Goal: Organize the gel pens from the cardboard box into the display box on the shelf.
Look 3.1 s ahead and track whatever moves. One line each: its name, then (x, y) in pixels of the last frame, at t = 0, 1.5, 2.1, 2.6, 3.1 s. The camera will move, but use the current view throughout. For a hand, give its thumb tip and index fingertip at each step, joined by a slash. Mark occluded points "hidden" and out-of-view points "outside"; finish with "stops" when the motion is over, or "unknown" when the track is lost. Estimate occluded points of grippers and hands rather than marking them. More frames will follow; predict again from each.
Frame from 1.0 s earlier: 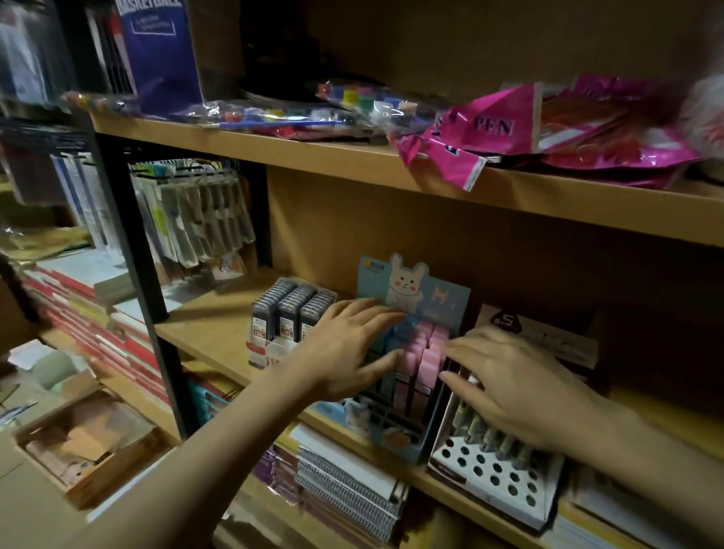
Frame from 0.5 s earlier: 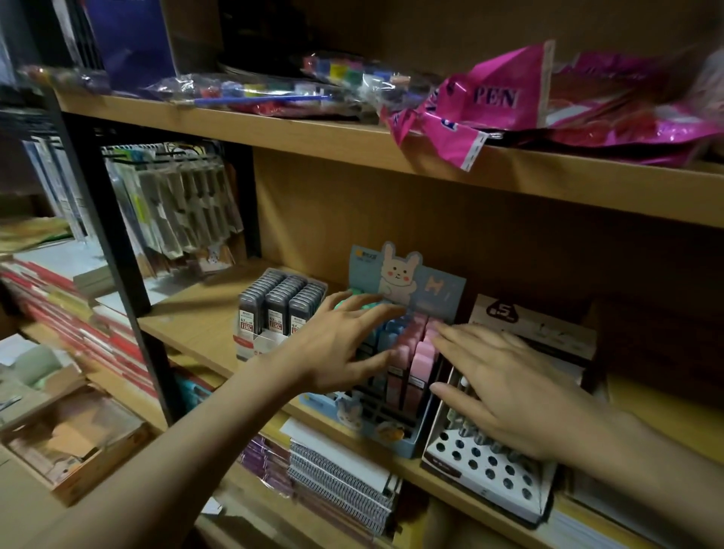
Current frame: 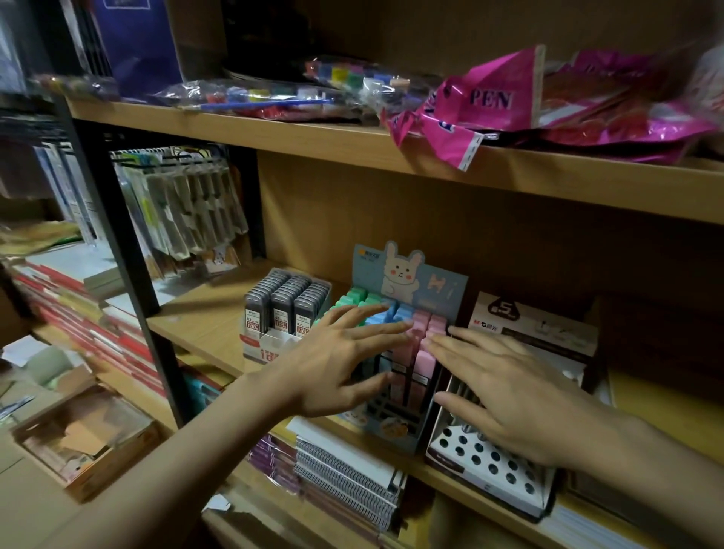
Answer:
left hand: (394, 370)/(417, 325) (352, 313)/(358, 283) (369, 340)/(385, 296) (415, 389)/(429, 332) (484, 434)/(493, 361)
right hand: (439, 390)/(418, 329) (353, 335)/(359, 283) (408, 362)/(402, 298) (496, 404)/(476, 329) (518, 435)/(506, 353)

